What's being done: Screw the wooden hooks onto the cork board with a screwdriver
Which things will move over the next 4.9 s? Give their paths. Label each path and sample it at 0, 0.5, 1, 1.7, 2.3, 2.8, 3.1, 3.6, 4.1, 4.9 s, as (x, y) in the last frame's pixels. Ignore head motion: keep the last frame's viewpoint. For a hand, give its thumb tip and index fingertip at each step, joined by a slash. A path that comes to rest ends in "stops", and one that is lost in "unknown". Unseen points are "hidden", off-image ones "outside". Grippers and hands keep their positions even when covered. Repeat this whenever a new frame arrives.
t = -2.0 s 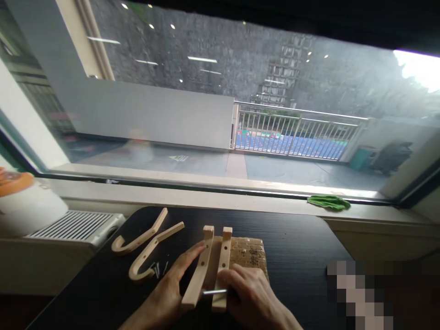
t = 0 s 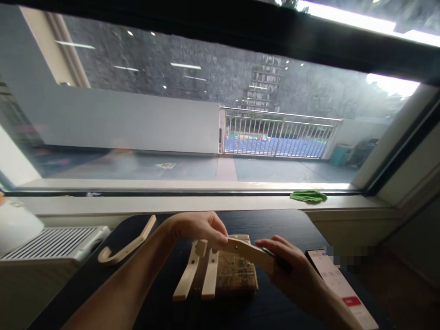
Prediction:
black-handled screwdriver: (280, 264) (273, 287) (243, 303) (243, 301) (242, 304) (237, 306) (239, 308) (242, 303) stops
curved wooden hook: (237, 247) (252, 258) (229, 262) (232, 260) (236, 259) (230, 262) stops
small metal screw: hidden hidden hidden hidden hidden hidden hidden hidden (144, 270) (189, 242)
left hand: (227, 242)/(227, 248) (218, 219)/(222, 213) (204, 235)/(210, 234) (205, 233)/(211, 234) (206, 232)/(211, 234) (207, 232)/(212, 235) (207, 233)/(212, 235) (201, 229)/(205, 231) (144, 271)/(143, 274) (189, 247)/(190, 240)
right hand: (274, 267)/(258, 245) (270, 285)/(260, 269) (247, 297)/(231, 282) (250, 291)/(235, 278) (247, 294)/(233, 282) (241, 297)/(229, 289) (242, 297)/(229, 283) (249, 296)/(232, 284) (252, 299)/(231, 283) (251, 297)/(232, 288)

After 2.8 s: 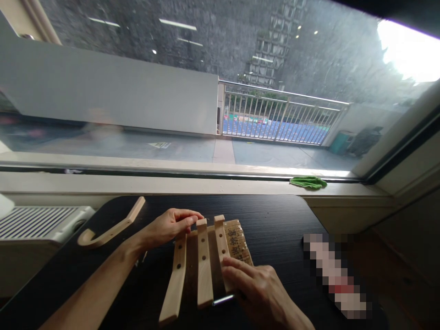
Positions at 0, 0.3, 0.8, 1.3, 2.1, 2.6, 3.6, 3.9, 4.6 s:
black-handled screwdriver: (230, 298) (232, 299) (235, 295) (237, 298) (236, 296) (238, 296) (236, 295) (235, 295) (244, 231)
small metal screw: hidden hidden hidden (129, 256) (177, 230) (225, 233) hidden hidden (227, 233)
left hand: (199, 219)/(205, 222) (198, 220)/(205, 222) (192, 216)/(197, 217) (129, 257)/(128, 258) (177, 237)/(179, 228) (228, 236)/(232, 237) stops
right hand: (235, 288)/(222, 280) (236, 288)/(222, 273) (243, 287)/(225, 275) (247, 289)/(224, 275) (245, 288)/(225, 280) (242, 289)/(229, 281) (242, 291)/(231, 288) (243, 292)/(228, 288) (247, 234)/(244, 236)

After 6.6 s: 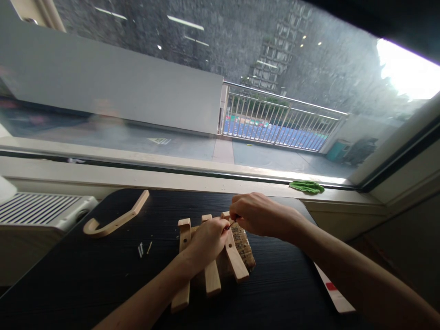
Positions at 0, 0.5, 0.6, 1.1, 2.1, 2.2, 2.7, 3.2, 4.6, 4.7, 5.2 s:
black-handled screwdriver: (234, 221) (253, 239) (258, 227) (241, 220) (232, 218) (234, 219) (232, 260) (234, 240) (238, 212) (239, 211) (234, 213)
right hand: (242, 219)/(238, 224) (254, 230)/(250, 233) (256, 227)/(250, 228) (243, 220)/(248, 226) (232, 218)/(226, 214) (236, 225)/(229, 206) (244, 272)/(239, 265) (244, 264)/(223, 259) (243, 216)/(234, 204) (241, 216)/(234, 204) (235, 213)/(228, 206)

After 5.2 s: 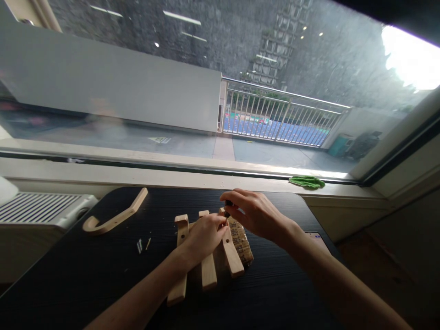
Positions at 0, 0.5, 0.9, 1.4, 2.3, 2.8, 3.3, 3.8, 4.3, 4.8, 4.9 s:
right hand: (229, 209)/(222, 201) (230, 208)/(222, 198) (230, 212)/(219, 199) (233, 207)/(226, 195) (231, 203)/(227, 198) (233, 202)/(226, 195) (236, 203)/(227, 196) (234, 205)/(223, 197) (231, 204)/(226, 199) (228, 203)/(229, 199) (229, 207)/(226, 201)

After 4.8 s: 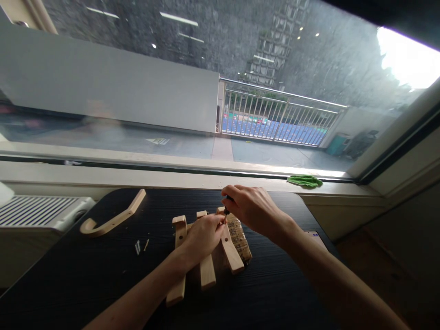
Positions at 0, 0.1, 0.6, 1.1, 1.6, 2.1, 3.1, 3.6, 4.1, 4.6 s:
right hand: (225, 202)/(227, 199) (226, 207)/(224, 201) (227, 203)/(226, 201) (226, 203)/(224, 198) (226, 203)/(222, 195) (230, 202)/(228, 191) (236, 204)/(228, 193) (231, 207)/(222, 197) (230, 204)/(222, 194) (231, 203)/(226, 197)

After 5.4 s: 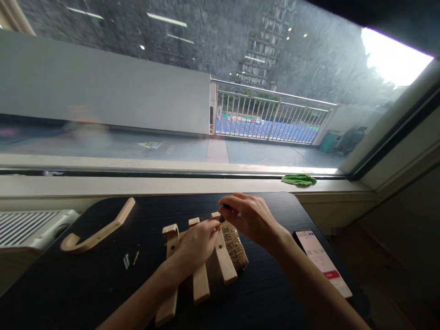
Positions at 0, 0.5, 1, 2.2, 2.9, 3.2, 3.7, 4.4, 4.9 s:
left hand: (217, 230)/(219, 236) (218, 230)/(218, 236) (217, 230)/(219, 235) (217, 230)/(220, 235) (209, 232)/(214, 230) (210, 228)/(217, 208) (211, 227)/(219, 214) (210, 225)/(218, 208) (154, 240)/(158, 222)

